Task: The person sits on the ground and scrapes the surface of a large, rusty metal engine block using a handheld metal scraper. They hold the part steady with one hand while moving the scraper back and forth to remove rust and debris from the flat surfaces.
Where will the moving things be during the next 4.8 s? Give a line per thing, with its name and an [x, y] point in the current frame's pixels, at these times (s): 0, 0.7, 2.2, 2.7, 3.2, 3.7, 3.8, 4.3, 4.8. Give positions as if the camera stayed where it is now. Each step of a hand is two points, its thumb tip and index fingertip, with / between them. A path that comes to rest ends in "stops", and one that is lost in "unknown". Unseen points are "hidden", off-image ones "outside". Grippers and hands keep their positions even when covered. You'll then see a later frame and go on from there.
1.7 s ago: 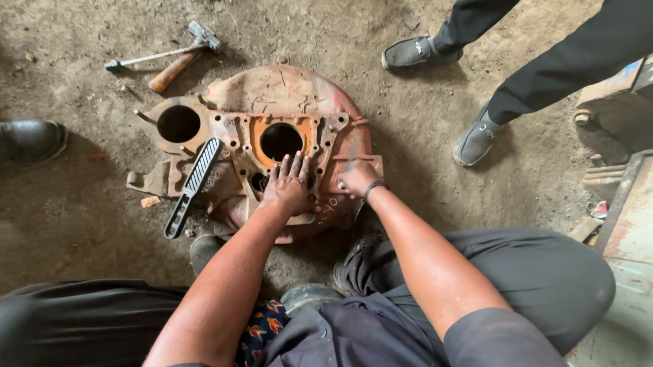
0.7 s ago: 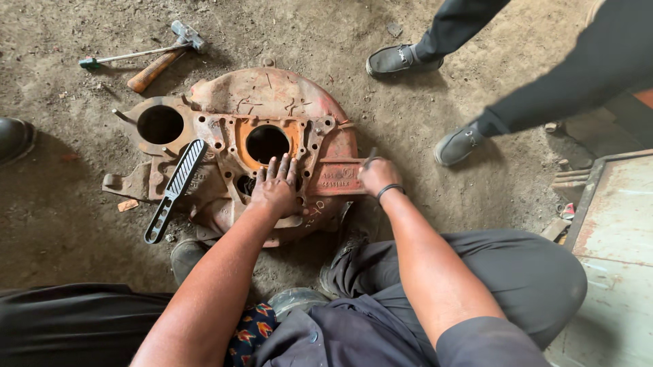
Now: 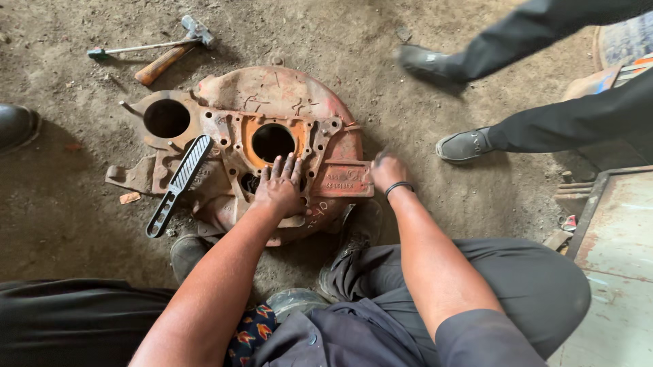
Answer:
thin metal scraper blade: [379, 159] [386, 160] [360, 158] [375, 156] [354, 147] [352, 146] [375, 147] [368, 150] [349, 159]
right hand: [372, 158]/[379, 161] [371, 156]/[370, 160] [343, 156]/[342, 160] [359, 154]/[354, 163] [341, 156]/[337, 164] [344, 152]/[339, 160] [361, 156]/[356, 163] [359, 154]/[356, 161] [337, 161]/[334, 163]

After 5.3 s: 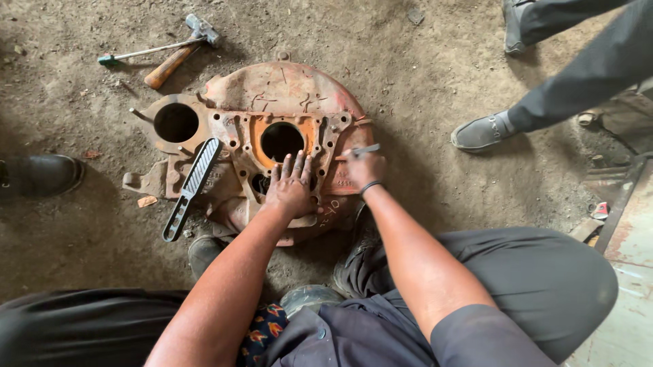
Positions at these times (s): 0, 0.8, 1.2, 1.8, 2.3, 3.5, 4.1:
thin metal scraper blade: [361, 151] [405, 155] [404, 159] [404, 147] [385, 156] [383, 159] [385, 168]
right hand: [346, 149]/[346, 152] [388, 154]/[389, 156] [387, 160]/[387, 161] [400, 151]/[396, 151] [393, 165]/[389, 168] [391, 158]/[389, 158] [388, 169]/[388, 168]

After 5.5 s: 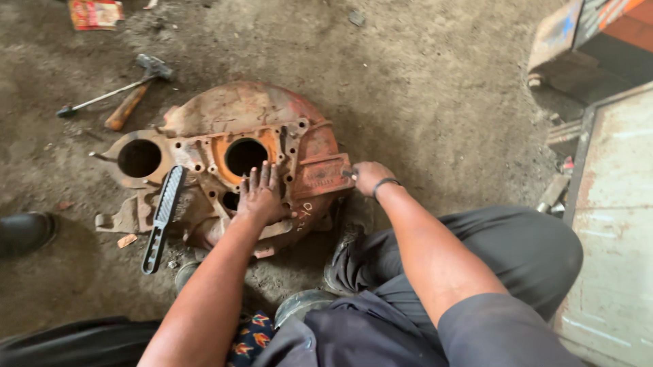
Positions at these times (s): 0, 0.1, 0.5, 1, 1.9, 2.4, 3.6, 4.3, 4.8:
thin metal scraper blade: [350, 172] [349, 172] [349, 174] [351, 170] [343, 189] [343, 199] [315, 201] [331, 194] [342, 189]
left hand: [296, 215]/[271, 162] [295, 216]/[270, 163] [299, 217]/[274, 162] [300, 205]/[274, 160] [291, 208]/[270, 159] [285, 207]/[271, 161] [287, 207]/[267, 159] stops
right hand: [355, 176]/[355, 177] [356, 176]/[354, 176] [360, 179]/[360, 178] [359, 172]/[356, 173] [345, 194]/[343, 196] [343, 200]/[341, 203] [321, 198]/[316, 204] [328, 197]/[328, 204] [333, 199]/[334, 207]

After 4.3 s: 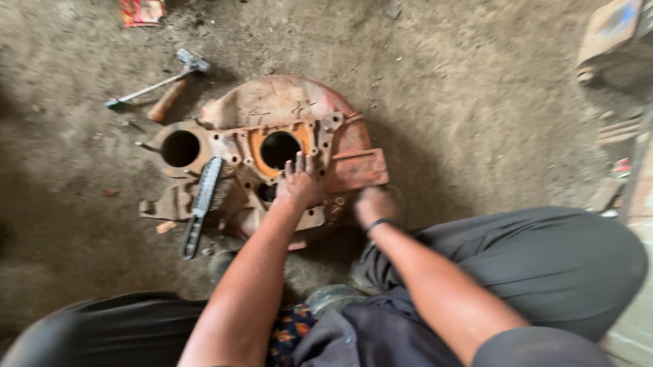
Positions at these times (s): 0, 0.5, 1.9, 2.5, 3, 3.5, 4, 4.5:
thin metal scraper blade: [365, 188] [376, 183] hidden [384, 167] [384, 162] [388, 162] [379, 154] [367, 149]
left hand: [327, 198]/[308, 153] [327, 198]/[306, 153] [322, 186]/[308, 150] [327, 195]/[306, 152] [329, 197]/[306, 158] [333, 198]/[309, 155] [336, 202]/[309, 158] [334, 195]/[309, 154]
right hand: [363, 191]/[361, 199] [367, 193]/[367, 202] [360, 209]/[364, 212] [383, 168]/[385, 168] [389, 161]/[391, 159] [395, 164]/[395, 163] [380, 160]/[384, 159] [373, 154]/[372, 152]

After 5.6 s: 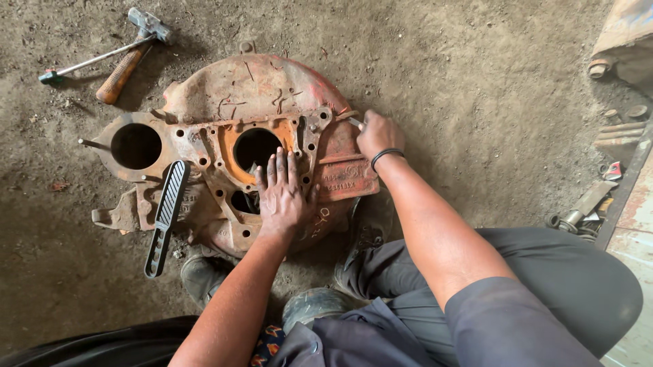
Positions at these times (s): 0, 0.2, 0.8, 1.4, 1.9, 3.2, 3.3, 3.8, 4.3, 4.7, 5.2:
thin metal scraper blade: [357, 123] [362, 123] [354, 125] [351, 131] [342, 121] hidden hidden hidden [341, 130] [338, 131] [343, 128]
right hand: [367, 127]/[368, 125] [368, 124]/[368, 126] [355, 126]/[355, 129] [353, 128]/[352, 130] [341, 124]/[345, 127] [343, 135]/[345, 131] [337, 137]/[340, 135] [334, 135]/[337, 132] [336, 133]/[338, 134] [339, 131]/[338, 122] [340, 132]/[337, 132]

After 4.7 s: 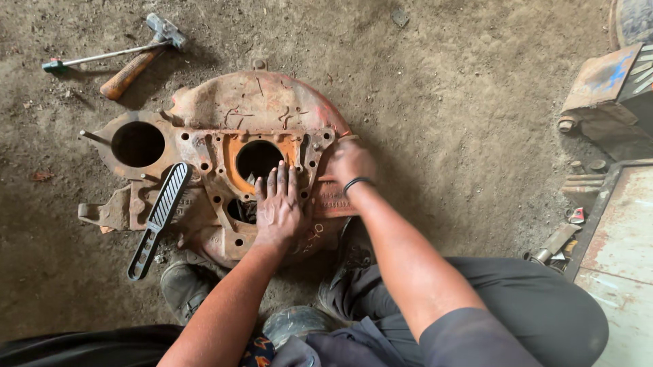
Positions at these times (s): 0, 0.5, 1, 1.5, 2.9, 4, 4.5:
thin metal scraper blade: [338, 152] [343, 149] [321, 149] [333, 147] [359, 154] [350, 157] [351, 149]
right hand: [339, 152]/[338, 143] [340, 153]/[336, 152] [332, 165]/[329, 161] [337, 156]/[334, 153] [365, 154]/[364, 153] [355, 159]/[356, 156] [353, 151]/[357, 151]

